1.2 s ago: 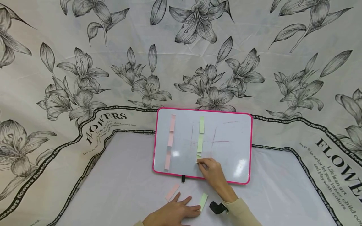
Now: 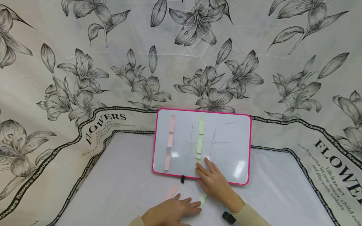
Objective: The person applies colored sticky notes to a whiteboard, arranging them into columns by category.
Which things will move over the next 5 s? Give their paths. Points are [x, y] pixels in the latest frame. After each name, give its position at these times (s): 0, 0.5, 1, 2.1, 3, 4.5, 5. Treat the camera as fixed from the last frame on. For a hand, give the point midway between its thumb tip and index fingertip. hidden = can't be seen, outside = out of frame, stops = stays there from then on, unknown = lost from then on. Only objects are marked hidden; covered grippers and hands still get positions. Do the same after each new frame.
left hand: [203, 218] [196, 183] [203, 171] [204, 166] [202, 165] [205, 194] [193, 202]
right hand: [203, 174] [202, 178] [202, 180] [202, 180] [201, 180] [232, 197] [236, 204]

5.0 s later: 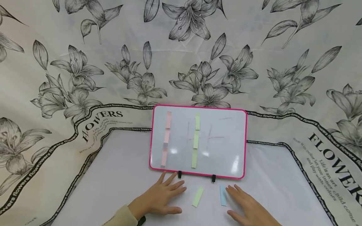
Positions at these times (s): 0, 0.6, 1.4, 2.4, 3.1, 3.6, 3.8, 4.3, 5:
blue sticky note: [223, 195] [223, 195] [223, 195] [222, 197] [222, 194] [223, 191] [224, 190] [227, 185] [233, 162]
left hand: [189, 197] [181, 193] [183, 194] [218, 212] [228, 211] [227, 211] stops
right hand: [231, 197] [227, 196] [227, 193] [228, 193] [228, 192] [230, 188] [232, 187] [236, 180] [243, 160]

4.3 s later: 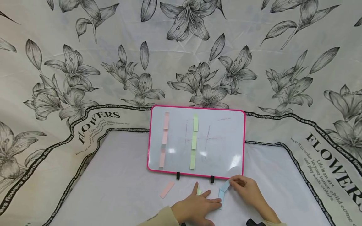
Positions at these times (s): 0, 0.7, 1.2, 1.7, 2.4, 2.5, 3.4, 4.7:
blue sticky note: [225, 186] [232, 163] [226, 138] [226, 122] [224, 118] [223, 118] [221, 124] [222, 124]
right hand: [235, 180] [241, 161] [236, 137] [236, 121] [233, 116] [233, 117] [228, 131] [218, 153]

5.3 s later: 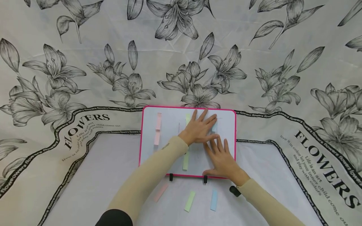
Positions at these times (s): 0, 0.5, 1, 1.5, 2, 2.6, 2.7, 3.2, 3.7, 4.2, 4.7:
right hand: [209, 159] [209, 159] [209, 159] [209, 159] [208, 160] [211, 162] [214, 164] [223, 182] [219, 198] [214, 201] [215, 203]

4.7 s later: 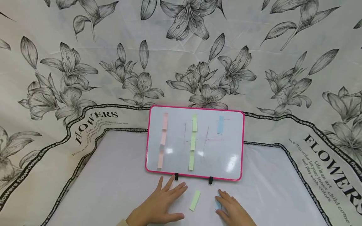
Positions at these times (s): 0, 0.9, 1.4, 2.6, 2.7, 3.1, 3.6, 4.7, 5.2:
blue sticky note: [218, 203] [218, 203] [218, 203] [220, 199] [221, 199] [220, 197] [219, 197] [232, 176] [227, 158]
left hand: [191, 199] [200, 200] [212, 205] unknown
right hand: [221, 204] [223, 197] [224, 196] [228, 191] [228, 191] [227, 192] [227, 192] [242, 175] [237, 158]

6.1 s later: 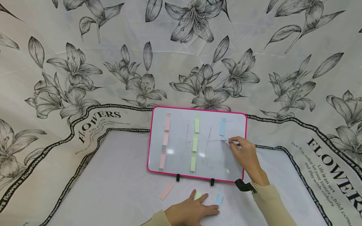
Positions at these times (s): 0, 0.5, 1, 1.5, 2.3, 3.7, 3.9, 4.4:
blue sticky note: [224, 139] [223, 142] [223, 147] [222, 146] [222, 145] [222, 148] stops
right hand: [235, 141] [232, 146] [232, 149] [232, 147] [225, 158] [223, 166] stops

